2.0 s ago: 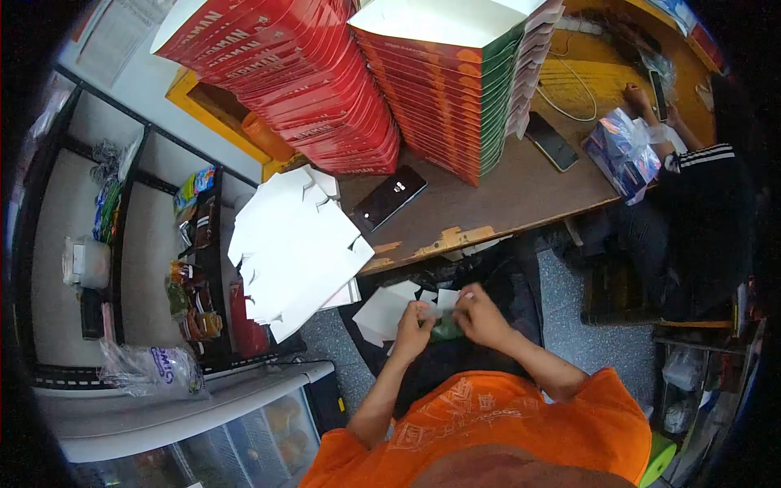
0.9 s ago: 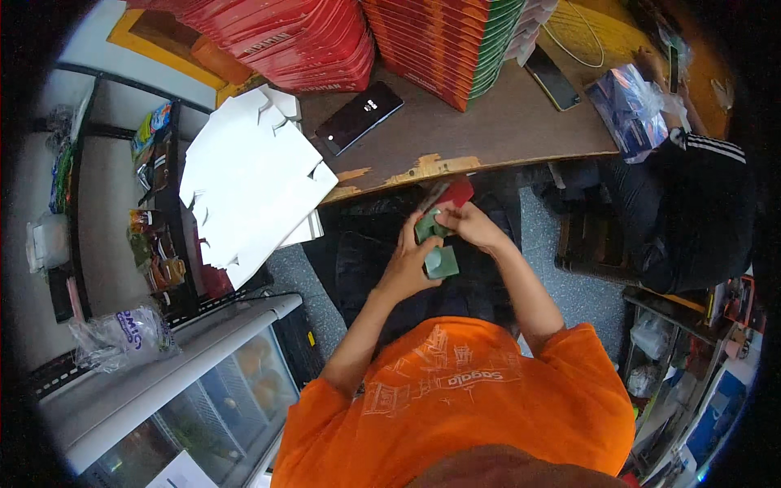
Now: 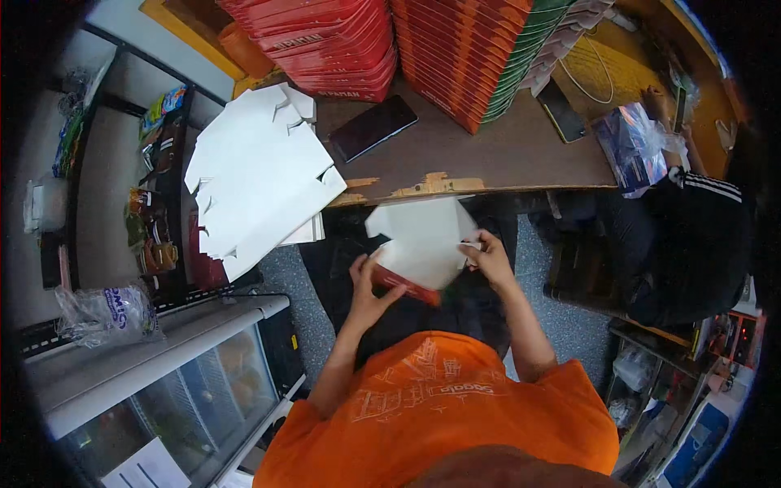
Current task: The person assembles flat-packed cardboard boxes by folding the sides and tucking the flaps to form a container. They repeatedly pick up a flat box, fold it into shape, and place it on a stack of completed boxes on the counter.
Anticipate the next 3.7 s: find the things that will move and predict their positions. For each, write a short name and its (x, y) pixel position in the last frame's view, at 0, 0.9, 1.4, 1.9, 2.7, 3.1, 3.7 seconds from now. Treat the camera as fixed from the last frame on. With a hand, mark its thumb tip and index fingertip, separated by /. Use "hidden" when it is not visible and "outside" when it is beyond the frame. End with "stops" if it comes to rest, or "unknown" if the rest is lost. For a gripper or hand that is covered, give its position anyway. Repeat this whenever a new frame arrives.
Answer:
red and green cardboard food box: (422, 248) (420, 264) (426, 257) (412, 296) outside hidden outside
left hand: (406, 288)/(387, 262) (415, 270)/(417, 283) (397, 245)/(400, 250) (388, 268)/(389, 269) (262, 143)/(278, 54) unknown
right hand: (462, 247)/(462, 243) (431, 268)/(428, 253) (455, 265)/(443, 242) (428, 273)/(432, 240) unknown

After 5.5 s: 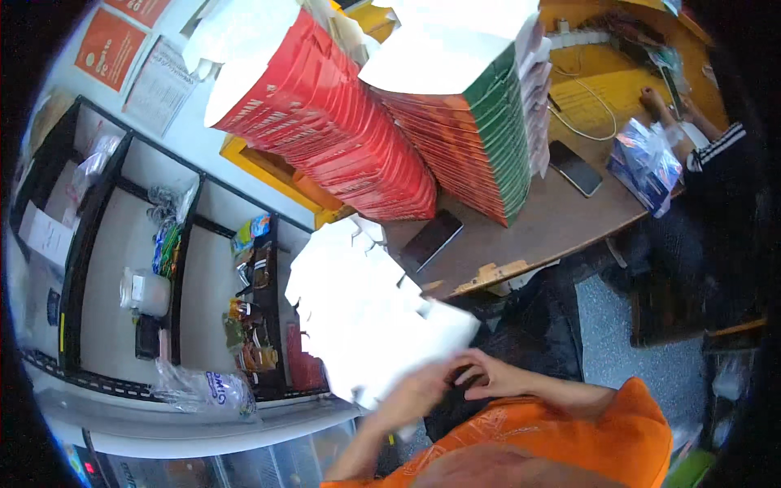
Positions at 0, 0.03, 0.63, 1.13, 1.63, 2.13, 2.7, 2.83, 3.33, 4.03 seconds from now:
red and green cardboard food box: (390, 342) (412, 356) (461, 363) (451, 352) (447, 351) (458, 342) (489, 335) (490, 339) (488, 328) (483, 321)
left hand: (416, 370)/(418, 355) (445, 387)/(449, 367) (485, 345)/(488, 346) (494, 355)/(497, 352) (464, 354)/(463, 356) (480, 342)/(472, 328) (510, 355)/(491, 330) (505, 364)/(493, 338) (493, 355)/(493, 329) (481, 344)/(454, 329)
right hand: (465, 386)/(458, 368) (464, 386)/(458, 368) (512, 349)/(510, 338) (499, 341)/(501, 339) (487, 340)/(487, 337) (493, 345)/(495, 338) (499, 326)/(498, 320) (498, 315)/(496, 321) (495, 298)/(494, 307) (503, 322)/(503, 321)

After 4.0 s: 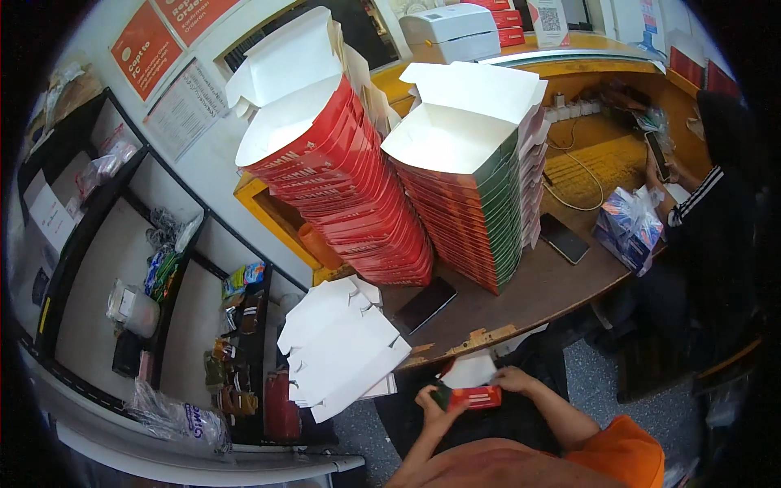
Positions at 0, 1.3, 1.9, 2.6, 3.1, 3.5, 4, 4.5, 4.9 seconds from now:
red and green cardboard food box: (469, 383) (477, 393) (466, 396) (481, 409) (454, 415) (496, 72) (450, 101) (448, 104) (459, 102)
left hand: (466, 405)/(440, 391) (470, 411)/(464, 427) (452, 393)/(449, 393) (463, 400)/(455, 398) (405, 398)/(430, 405) (409, 340)/(402, 309) (464, 163)/(440, 149) (470, 155)/(460, 129) (478, 152)/(475, 94)
right hand: (488, 384)/(487, 384) (478, 406)/(472, 394) (498, 392)/(480, 385) (494, 401)/(487, 388) (486, 448)/(475, 397) (525, 162)/(560, 61) (468, 180)/(482, 99) (487, 177)/(487, 165) (505, 179)/(506, 158)

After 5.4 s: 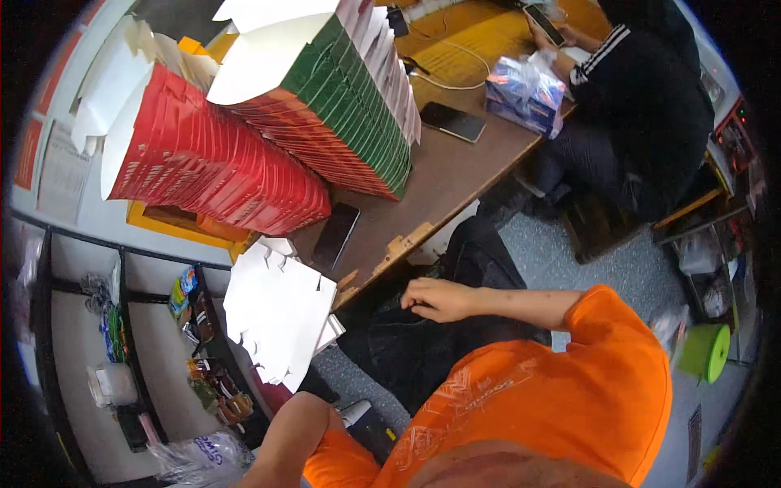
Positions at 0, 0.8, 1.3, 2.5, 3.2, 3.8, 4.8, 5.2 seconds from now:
red and green cardboard food box: (278, 314) (278, 314) (276, 304) (219, 329) (417, 334) (401, 336) (397, 325) (423, 300)
right hand: (418, 311)/(409, 305) (428, 336)/(422, 332) (435, 326)/(433, 322) (325, 357)/(305, 329) (464, 295)/(461, 290) (438, 289)/(443, 298) (435, 320)/(435, 316) (435, 295)/(433, 293)

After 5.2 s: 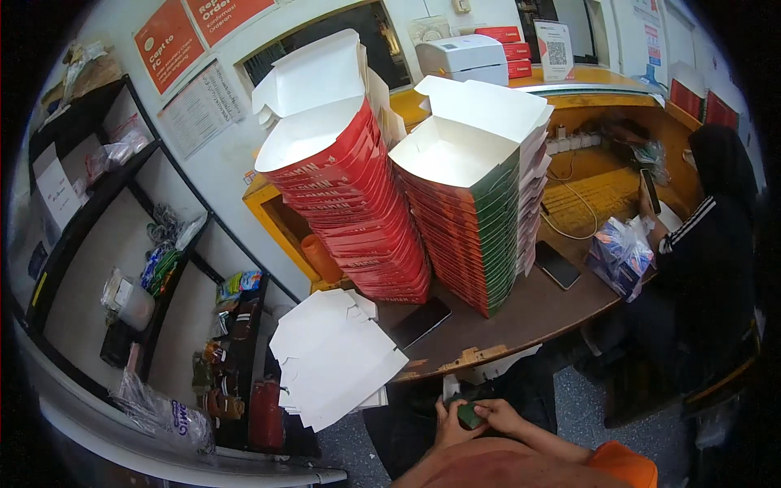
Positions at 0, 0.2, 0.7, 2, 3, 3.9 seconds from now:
left hand: (486, 426)/(464, 396) (479, 433)/(465, 407) (466, 436)/(466, 408) (463, 426)/(454, 442) (474, 429)/(469, 435) (432, 412)/(440, 413)
right hand: (475, 409)/(473, 406) (470, 403)/(472, 397) (470, 389)/(470, 392) (481, 426)/(474, 416) (471, 421)/(472, 414) (498, 404)/(481, 398)

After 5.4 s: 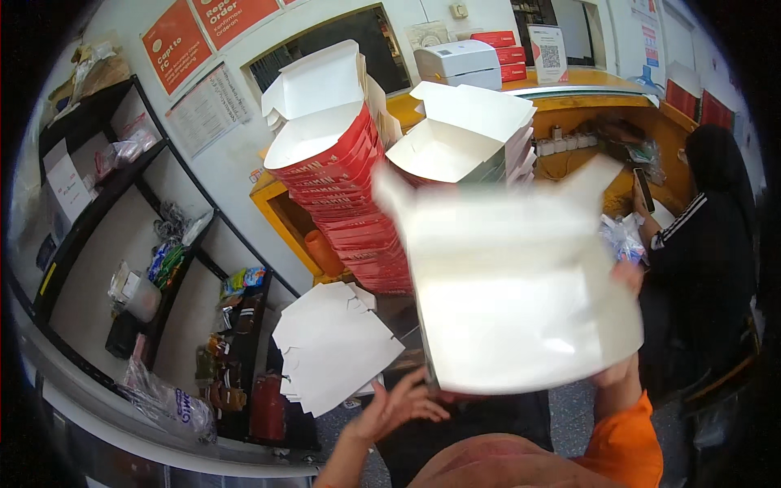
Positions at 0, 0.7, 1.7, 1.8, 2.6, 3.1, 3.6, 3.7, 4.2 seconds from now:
red and green cardboard food box: (512, 287) (464, 124) (456, 118) (470, 134) (455, 133) stops
red and green cardboard food box: (334, 346) (334, 346) (334, 346) (334, 346) (353, 365) (407, 421) (438, 417) (444, 414) (455, 403)
left hand: (376, 380)/(435, 367) (465, 170)/(446, 165) (471, 165)/(477, 123) (470, 200)/(468, 169) (339, 369)/(340, 362) (432, 421)/(430, 429) (435, 412)/(443, 417) (440, 412)/(446, 417) (458, 443)/(453, 445)
right hand: (557, 354)/(587, 260) (479, 186)/(481, 148) (486, 187)/(488, 167) (504, 203)/(509, 186) (445, 417)/(440, 413) (439, 434)/(442, 416) (466, 416)/(459, 411) (469, 412)/(465, 409) (467, 398)/(465, 402)

